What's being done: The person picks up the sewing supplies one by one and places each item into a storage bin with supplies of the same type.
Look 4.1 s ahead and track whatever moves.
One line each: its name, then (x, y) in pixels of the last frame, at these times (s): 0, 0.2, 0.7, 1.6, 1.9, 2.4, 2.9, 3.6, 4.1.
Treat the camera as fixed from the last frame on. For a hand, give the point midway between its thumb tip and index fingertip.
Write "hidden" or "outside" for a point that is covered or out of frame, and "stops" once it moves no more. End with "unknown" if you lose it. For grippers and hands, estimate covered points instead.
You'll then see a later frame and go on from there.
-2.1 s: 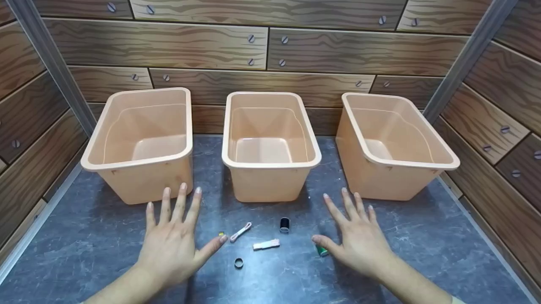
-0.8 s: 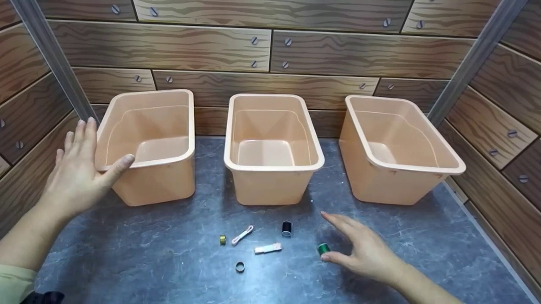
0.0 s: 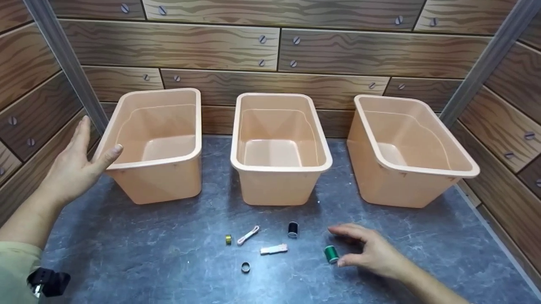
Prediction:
green thread spool: (331, 254) (331, 254) (331, 254) (331, 254) (330, 254) (331, 253) (323, 245) (300, 221) (283, 209)
left hand: (116, 136) (118, 141) (124, 147) (132, 151) stops
right hand: (338, 246) (337, 248) (337, 252) (335, 253) (335, 253) (334, 251) (328, 244) (306, 223) (290, 211)

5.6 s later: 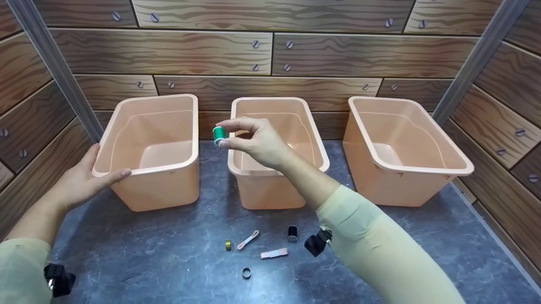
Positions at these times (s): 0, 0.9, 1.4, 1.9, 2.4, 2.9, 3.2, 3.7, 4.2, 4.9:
green thread spool: (219, 135) (190, 118) (175, 109) (160, 118) (162, 131) (163, 136) (165, 138) (168, 141) hidden hidden
right hand: (228, 140) (200, 123) (184, 116) (169, 123) (171, 136) (173, 141) (176, 142) (177, 144) (177, 139) (197, 115)

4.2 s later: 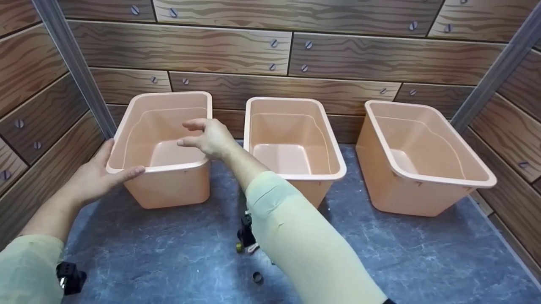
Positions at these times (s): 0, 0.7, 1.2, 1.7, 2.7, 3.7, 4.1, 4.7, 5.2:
right hand: (191, 138) (215, 115) (247, 109) (280, 118) (319, 142) (342, 190) (338, 204) (326, 226) (320, 231)

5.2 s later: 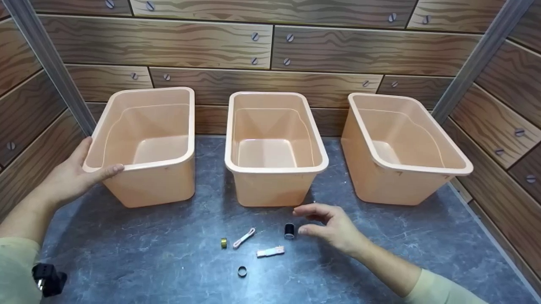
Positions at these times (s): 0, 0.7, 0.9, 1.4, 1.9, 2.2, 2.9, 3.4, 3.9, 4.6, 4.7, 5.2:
right hand: (305, 222) (300, 225) stops

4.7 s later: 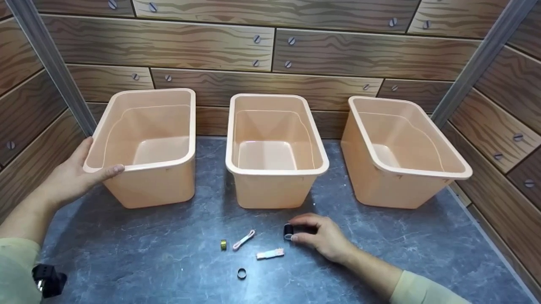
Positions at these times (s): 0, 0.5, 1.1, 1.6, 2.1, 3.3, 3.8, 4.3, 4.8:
black thread spool: (288, 231) (288, 229) (289, 226) (287, 221) (284, 217) (277, 187) (270, 166) (264, 145) (250, 131)
right hand: (296, 232) (298, 230) (298, 227) (295, 223) (293, 219) (289, 190) (282, 169) (275, 150) (262, 136)

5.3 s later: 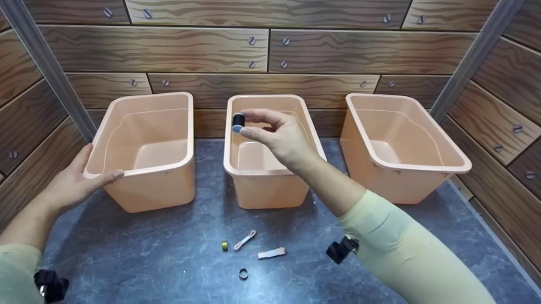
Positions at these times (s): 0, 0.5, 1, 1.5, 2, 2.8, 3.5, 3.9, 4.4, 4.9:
black thread spool: (238, 122) (226, 115) (205, 109) (188, 112) (180, 114) (172, 123) (164, 128) (167, 132) (168, 134) hidden
right hand: (250, 128) (238, 120) (218, 114) (201, 117) (194, 119) (187, 128) (176, 132) (180, 136) stops

